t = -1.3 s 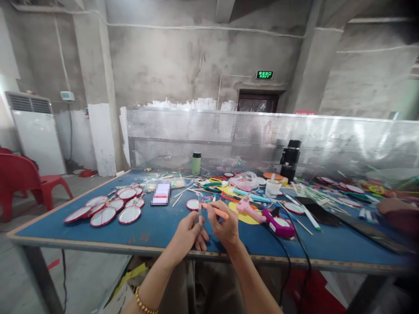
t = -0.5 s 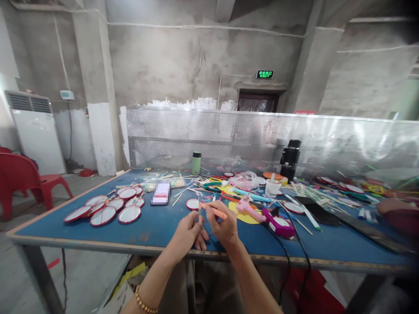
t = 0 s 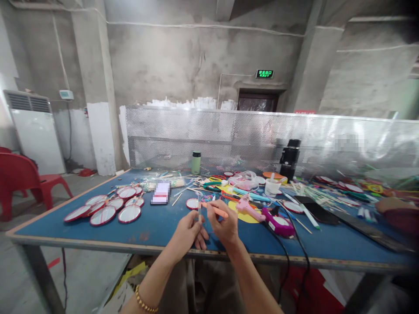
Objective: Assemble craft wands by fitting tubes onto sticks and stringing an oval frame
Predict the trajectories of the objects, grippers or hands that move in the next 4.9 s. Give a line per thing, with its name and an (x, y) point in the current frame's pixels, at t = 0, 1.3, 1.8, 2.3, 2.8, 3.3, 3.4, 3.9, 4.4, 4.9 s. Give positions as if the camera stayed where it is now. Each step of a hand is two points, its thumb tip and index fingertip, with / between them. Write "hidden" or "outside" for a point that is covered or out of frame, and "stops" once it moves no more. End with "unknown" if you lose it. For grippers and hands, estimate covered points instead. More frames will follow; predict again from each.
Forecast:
orange marker: (217, 210) (239, 211) (229, 217) (226, 218) (226, 218) (226, 218) (226, 218) (226, 218) hidden hidden
dark blue marker: hidden (220, 209) (220, 209) (220, 209) (220, 209) (223, 203) (223, 202) (227, 195) (230, 197) (222, 203)
right hand: (210, 206)/(206, 208) (236, 208)/(233, 205) (228, 211)/(230, 217) (222, 208)/(227, 211) (222, 211)/(223, 206) (219, 216)/(214, 211) (218, 214)/(215, 209) (230, 190)/(227, 192) (226, 195)/(226, 198) (219, 201)/(217, 202)

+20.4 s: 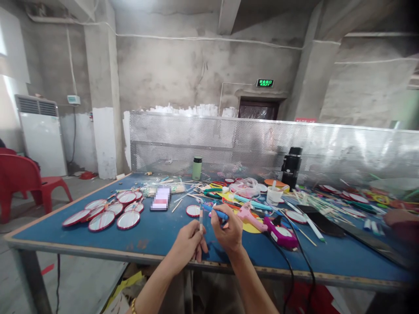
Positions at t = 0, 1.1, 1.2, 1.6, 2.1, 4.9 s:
flat wooden craft stick: (201, 219) (201, 220) (201, 220) (202, 220) (211, 200) (220, 194)
left hand: (205, 230)/(205, 234) (205, 230)/(205, 235) (205, 230)/(205, 235) (207, 230)/(205, 235) (214, 208)/(212, 220) (168, 176)/(167, 173)
right hand: (213, 212)/(212, 211) (226, 213)/(225, 213) (222, 215)/(223, 214) (219, 212)/(216, 216) (212, 212)/(206, 215) (220, 197)/(220, 207)

